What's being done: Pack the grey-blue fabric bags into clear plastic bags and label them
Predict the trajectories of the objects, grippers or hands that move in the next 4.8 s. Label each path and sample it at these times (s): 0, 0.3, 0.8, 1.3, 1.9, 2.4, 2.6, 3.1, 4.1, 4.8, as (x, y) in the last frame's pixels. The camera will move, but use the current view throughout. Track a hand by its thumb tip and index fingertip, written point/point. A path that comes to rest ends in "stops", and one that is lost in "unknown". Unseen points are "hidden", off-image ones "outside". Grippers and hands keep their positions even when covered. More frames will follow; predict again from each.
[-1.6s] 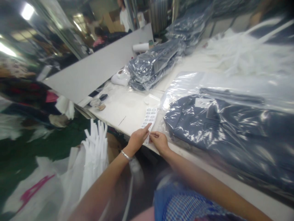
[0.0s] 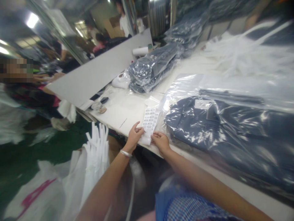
small white sticker label: hidden hidden hidden (196, 143) (235, 138) (261, 125) (261, 124) (256, 124) (265, 125) (257, 123)
left hand: (144, 129)/(140, 122) (136, 122)/(131, 118) (141, 126)/(135, 117) (189, 148)/(195, 137) (228, 136)/(215, 116) (260, 122)/(244, 105) (261, 120)/(243, 105) (257, 120)/(239, 107) (257, 119)/(263, 101) (255, 119)/(245, 104)
right hand: (151, 136)/(151, 134) (151, 135)/(152, 133) (152, 141)/(152, 134) (197, 146)/(194, 145) (247, 143)/(236, 144) (275, 126)/(266, 129) (273, 124)/(266, 128) (267, 123)/(262, 122) (277, 121)/(270, 120) (266, 126)/(261, 121)

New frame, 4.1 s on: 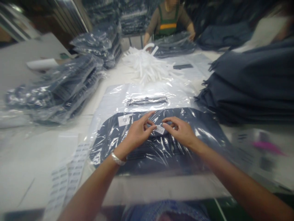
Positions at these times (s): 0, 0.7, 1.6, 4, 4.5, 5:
grey-blue bag in clear plastic: (158, 141) (158, 141) (158, 141) hidden hidden (41, 76)
right hand: (163, 125)/(163, 123) (162, 128)/(162, 123) (163, 132)/(159, 124) (130, 82)/(129, 78) unknown

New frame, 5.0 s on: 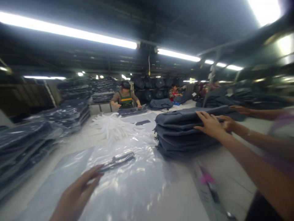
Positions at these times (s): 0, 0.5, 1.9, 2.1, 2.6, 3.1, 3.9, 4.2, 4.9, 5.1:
grey-blue fabric bag with hang tags: (193, 115) (192, 117) (203, 138) outside outside outside outside outside outside outside
right hand: (196, 125)/(197, 113) (206, 129)/(204, 126) (178, 177)/(185, 165) outside unknown

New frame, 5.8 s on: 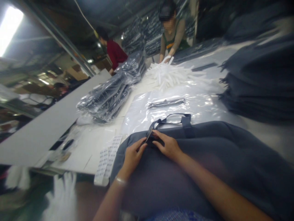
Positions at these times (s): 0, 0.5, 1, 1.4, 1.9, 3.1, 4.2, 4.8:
grey-blue fabric bag with hang tags: (192, 170) (190, 170) (191, 168) (191, 167) (191, 168) (188, 165) (182, 167) (180, 172)
left hand: (145, 145)/(146, 138) (143, 144)/(143, 138) (137, 139)/(139, 136) (140, 139)/(140, 133) (138, 136)/(136, 129) (137, 134)/(136, 130) (146, 151)/(152, 145) (147, 153)/(153, 147)
right hand: (155, 142)/(153, 131) (154, 136)/(151, 127) (154, 130)/(154, 131) (152, 127)/(151, 128) (150, 130)/(151, 129) (148, 139)/(144, 140) (168, 122)/(167, 118) (161, 150)/(161, 147)

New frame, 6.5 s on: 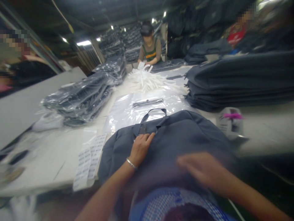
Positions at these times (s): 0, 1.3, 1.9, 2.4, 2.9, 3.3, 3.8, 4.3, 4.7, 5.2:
grey-blue fabric bag with hang tags: (166, 152) (167, 151) (166, 154) (167, 153) (192, 122) (165, 36) (161, 141) (160, 149) (160, 150) (162, 150)
left hand: (148, 141)/(154, 135) (154, 150)/(158, 146) (163, 158)/(166, 148) (166, 156)/(166, 147) (173, 151)/(171, 129) (162, 112)/(157, 84) (146, 160)/(159, 157) (156, 153)/(160, 144) (155, 155)/(159, 146) (150, 151)/(155, 141)
right hand: (178, 164)/(177, 166) (168, 141)/(162, 141) unknown

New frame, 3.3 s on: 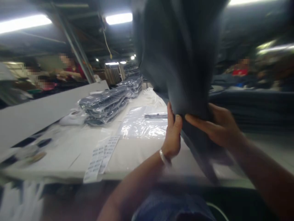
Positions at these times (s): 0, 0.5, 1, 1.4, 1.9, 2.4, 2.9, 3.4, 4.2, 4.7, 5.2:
grey-blue fabric bag with hang tags: (184, 74) (168, 153) (166, 161) (165, 162) (168, 163) (167, 162) (169, 159) (167, 154) stops
clear plastic packing bag: (147, 123) (147, 123) (147, 123) (147, 123) (147, 123) (147, 123) (163, 113) (160, 117) (158, 114) stops
left hand: (182, 116)/(177, 100) (155, 165)/(166, 166) (164, 161)/(168, 154) (162, 163)/(167, 156) (158, 157)/(164, 149) (161, 157)/(168, 152) (159, 128)/(157, 127) (160, 123)/(160, 126) (158, 117)/(158, 121) (159, 117)/(159, 120) (156, 124)/(159, 120)
right hand: (190, 117)/(189, 113) (160, 170)/(148, 155) (166, 153)/(162, 154) (166, 122)/(166, 118) (171, 150)/(166, 147) (153, 132)/(150, 134) (151, 137)/(150, 142) (155, 133)/(153, 137) (166, 121)/(165, 118) (168, 125)/(164, 121) (174, 122)/(169, 121)

